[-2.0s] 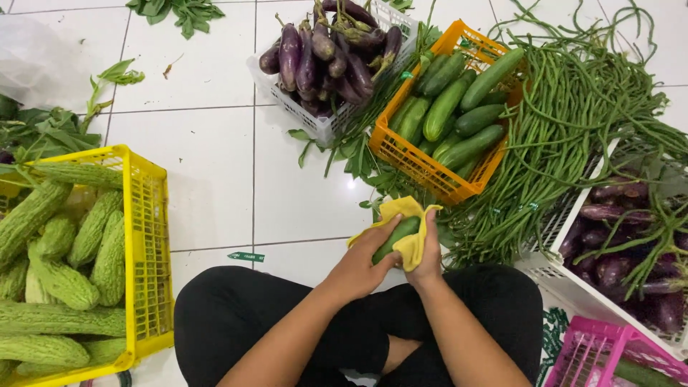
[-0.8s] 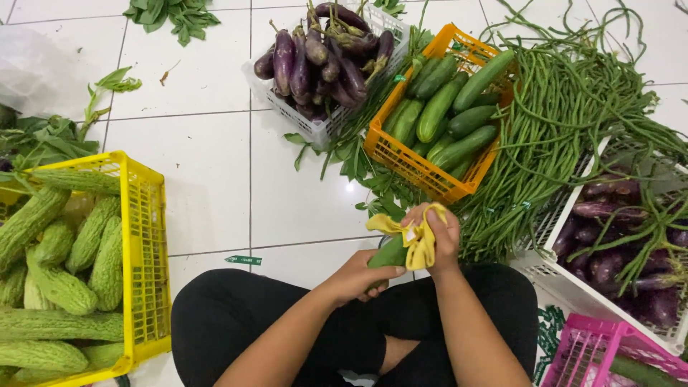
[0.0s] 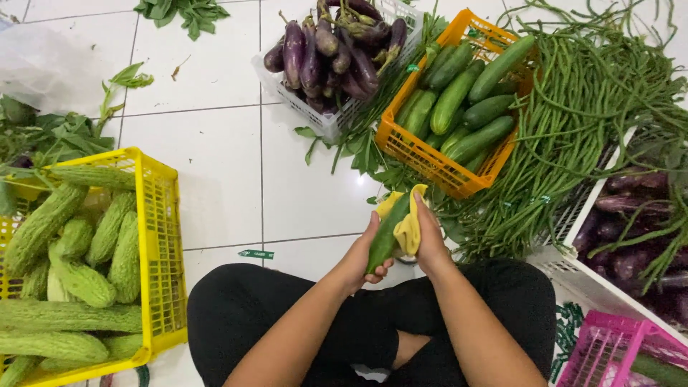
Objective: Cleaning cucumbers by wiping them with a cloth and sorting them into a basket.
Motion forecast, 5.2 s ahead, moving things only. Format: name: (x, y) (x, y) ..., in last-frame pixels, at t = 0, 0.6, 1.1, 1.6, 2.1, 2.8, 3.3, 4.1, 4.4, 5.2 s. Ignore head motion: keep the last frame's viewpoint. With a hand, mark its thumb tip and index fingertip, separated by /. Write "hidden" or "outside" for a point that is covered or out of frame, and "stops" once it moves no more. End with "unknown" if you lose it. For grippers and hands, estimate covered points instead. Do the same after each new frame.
yellow cloth: (407, 224) (408, 229) (395, 242) (427, 227) (408, 229) (413, 205) (403, 214) (418, 237) (412, 229) (398, 221)
green cucumber: (388, 232) (379, 218) (354, 211) (409, 240) (395, 234) (403, 245) (396, 249) (396, 270) (397, 263) (391, 255)
left hand: (374, 207)/(398, 243) (393, 231)/(369, 205) (367, 209)/(354, 197) (418, 255)/(405, 220) (398, 251)/(387, 242) (404, 264)/(397, 247) (398, 263)/(389, 257) (409, 290)/(397, 298) (406, 290)/(397, 285) (396, 276)/(381, 258)
right hand: (420, 196)/(404, 202) (415, 200)/(410, 200) (399, 206)/(394, 207) (456, 198)/(418, 195) (412, 207)/(405, 205) (452, 200)/(424, 195) (406, 207)/(406, 209) (427, 235)/(416, 230) (419, 226)/(416, 217) (393, 217)/(397, 215)

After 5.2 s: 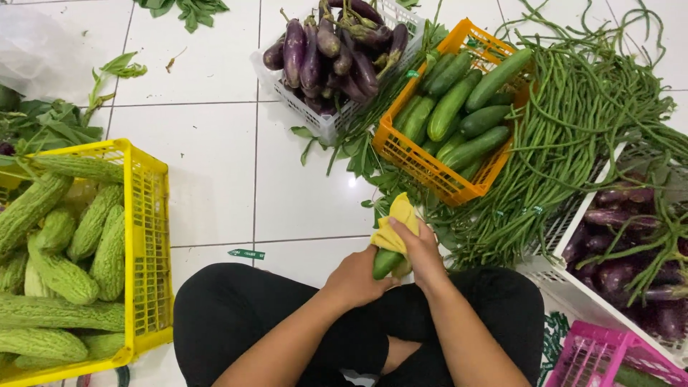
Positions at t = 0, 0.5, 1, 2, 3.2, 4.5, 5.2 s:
yellow cloth: (396, 225) (399, 220) (391, 219) (408, 232) (418, 238) outside outside
green cucumber: (388, 258) (393, 256) (382, 221) (400, 222) (414, 176) (465, 104) (465, 104)
left hand: (392, 279)/(378, 261) (410, 281)/(390, 263) (371, 234)/(376, 215) (398, 242)/(394, 213) (367, 243)/(360, 199) (438, 303)/(437, 288) (420, 282)/(414, 277)
right hand: (392, 221)/(395, 218) (402, 215)/(402, 213) (391, 231)/(400, 209) (426, 223)/(405, 213) (433, 182)/(433, 189) outside outside

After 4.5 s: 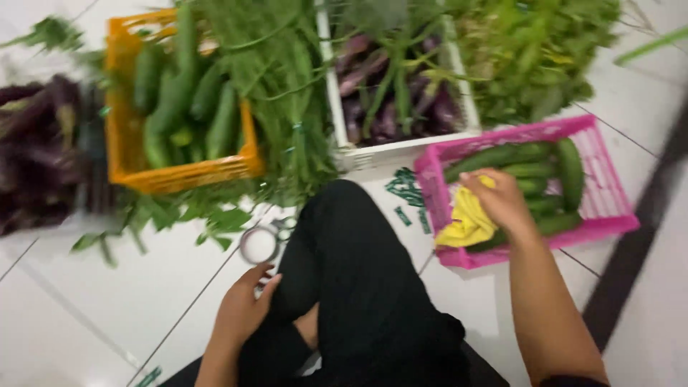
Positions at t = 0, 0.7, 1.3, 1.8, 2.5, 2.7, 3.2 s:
yellow cloth: (468, 217) (466, 235) (476, 224) (394, 179) (215, 250) (205, 210) (209, 241)
green cucumber: hidden (448, 208) (460, 190) (371, 158) (132, 285) (159, 270) (201, 273)
left hand: (276, 280)/(271, 268) (268, 271)/(267, 268) (274, 280)/(274, 268) (219, 273)/(226, 256) (136, 281)/(167, 283) (178, 284)/(185, 288) (203, 305)/(201, 292)
right hand: (466, 180)/(466, 181) (443, 204)/(452, 196) (463, 194)/(470, 193) (379, 174)/(385, 145) (203, 207)/(210, 200) (207, 185)/(213, 182) (199, 223)/(199, 227)

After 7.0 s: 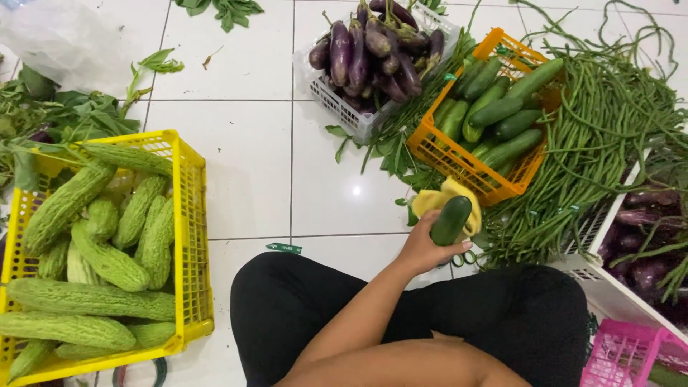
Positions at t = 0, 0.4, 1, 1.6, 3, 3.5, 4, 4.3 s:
yellow cloth: (439, 205) (457, 203) (444, 207) (481, 187) (497, 256) outside outside outside
green cucumber: (450, 220) (441, 207) (417, 202) (458, 196) (474, 264) (518, 386) outside outside
left hand: (469, 243)/(456, 222) (465, 229)/(450, 221) (435, 204)/(417, 196) (467, 220)/(446, 190) (483, 287)/(470, 262) outside/(497, 361) outside outside

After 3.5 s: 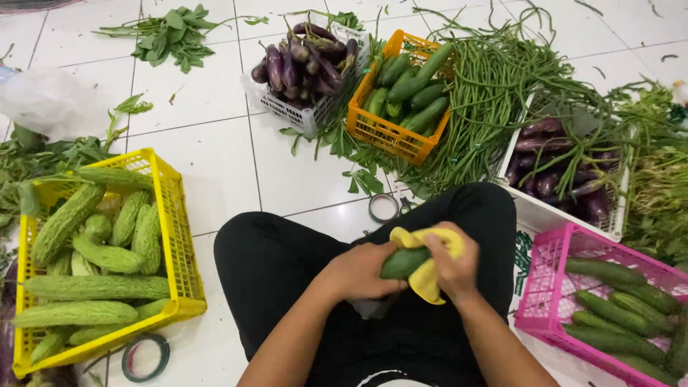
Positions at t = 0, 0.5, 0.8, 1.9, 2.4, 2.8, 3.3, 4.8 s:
yellow cloth: (430, 261) (462, 321) (407, 312) (366, 134) (330, 136) (321, 130) (380, 137) (366, 121)
green cucumber: (409, 262) (392, 275) (406, 244) (352, 126) (320, 113) (318, 109) (360, 134) (353, 142)
left hand: (400, 287)/(396, 252) (370, 293)/(370, 230) (420, 282)/(398, 219) (349, 132)/(345, 130) (312, 121)/(316, 117) (310, 120)/(319, 117) (358, 153)/(354, 125) (351, 174)/(351, 178)
right hand: (424, 239)/(425, 239) (448, 317)/(444, 268) (428, 272)/(415, 254) (379, 109)/(367, 112) (345, 123)/(341, 108) (323, 117)/(332, 97) (391, 100)/(375, 110) (357, 100)/(368, 111)

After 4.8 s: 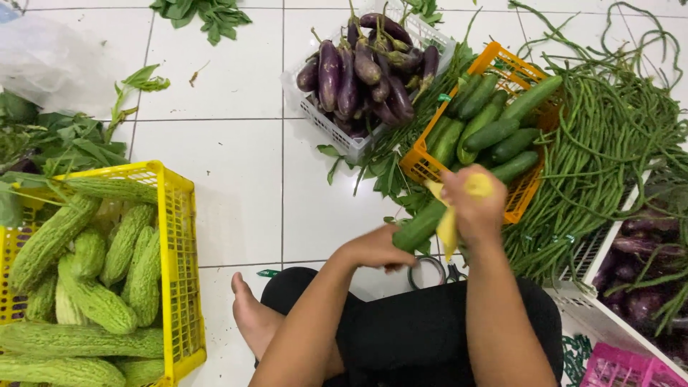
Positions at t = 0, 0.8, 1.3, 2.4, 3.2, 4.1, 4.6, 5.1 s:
yellow cloth: (451, 207) (437, 209) (454, 207) (408, 236) (399, 245) (334, 230) (389, 205) (384, 169)
green cucumber: (423, 224) (417, 218) (422, 195) (401, 185) (397, 184) (376, 174) (340, 164) (403, 189)
left hand: (412, 264)/(408, 260) (410, 253)/(402, 250) (417, 213)/(392, 182) (401, 200)/(387, 177) (395, 207)/(384, 183) (374, 198)/(361, 171) (349, 180)/(345, 170) (400, 214)/(389, 184)
right hand: (444, 175)/(456, 192) (440, 165)/(443, 186) (476, 158)/(482, 163) (432, 186)/(398, 182) (411, 186)/(402, 179) (390, 179)/(370, 187) (417, 179)/(387, 179) (456, 182)/(429, 160)

